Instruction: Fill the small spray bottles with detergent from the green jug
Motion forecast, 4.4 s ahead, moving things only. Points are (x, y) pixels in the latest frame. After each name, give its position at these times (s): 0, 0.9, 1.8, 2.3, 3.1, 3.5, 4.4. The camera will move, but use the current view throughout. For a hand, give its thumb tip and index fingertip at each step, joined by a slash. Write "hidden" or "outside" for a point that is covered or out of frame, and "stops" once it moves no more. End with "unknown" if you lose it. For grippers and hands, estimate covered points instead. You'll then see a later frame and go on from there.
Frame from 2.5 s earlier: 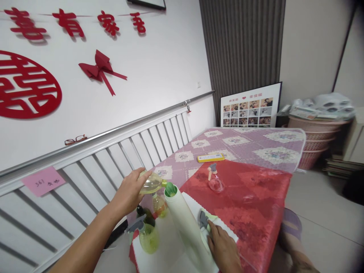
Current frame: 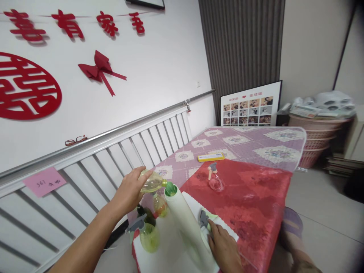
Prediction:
left hand: (141, 187)/(151, 171) (140, 187)/(152, 171) (140, 187)/(152, 171) (140, 187)/(153, 171) (138, 185)/(154, 170) (136, 183)/(157, 170) (145, 182)/(161, 173)

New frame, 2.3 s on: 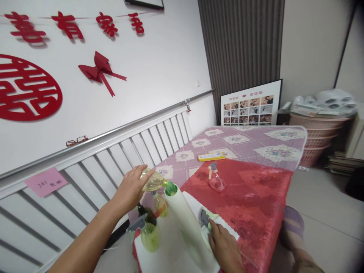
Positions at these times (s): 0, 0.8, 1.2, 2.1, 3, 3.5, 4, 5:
yellow-green clear bottle: (152, 182) (152, 181) (154, 179) (156, 179) (165, 232) (170, 259) (173, 260) (175, 262)
grey and green spray head: (205, 219) (205, 219) (205, 219) (205, 219) (205, 219) (208, 209) (213, 193) (163, 221)
left hand: (140, 186)/(153, 171) (139, 185)/(154, 170) (137, 182)/(157, 170) (145, 182)/(161, 172) unknown

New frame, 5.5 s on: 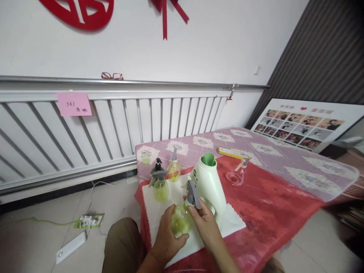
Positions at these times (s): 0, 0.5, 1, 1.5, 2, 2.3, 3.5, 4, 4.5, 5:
yellow-green clear bottle: (181, 221) (180, 219) (177, 218) (176, 217) (177, 219) (176, 218) (176, 211) (177, 211) (179, 215) (176, 218)
grey and green spray head: (193, 195) (192, 197) (193, 201) (188, 202) (183, 201) (181, 199) hidden (177, 199) stops
left hand: (181, 235)/(172, 207) (180, 234)/(171, 206) (177, 229)/(169, 205) (177, 229)/(168, 205) (179, 226)/(169, 203) (180, 223)/(169, 203) (178, 210)/(176, 202) (177, 209)/(178, 202) (180, 208)/(180, 201) (180, 215)/(175, 197)
right hand: (188, 204)/(185, 195) (186, 207)/(184, 198) (185, 210)/(184, 202) (183, 208)/(184, 202) (182, 210)/(179, 203) (181, 211)/(177, 200) unknown

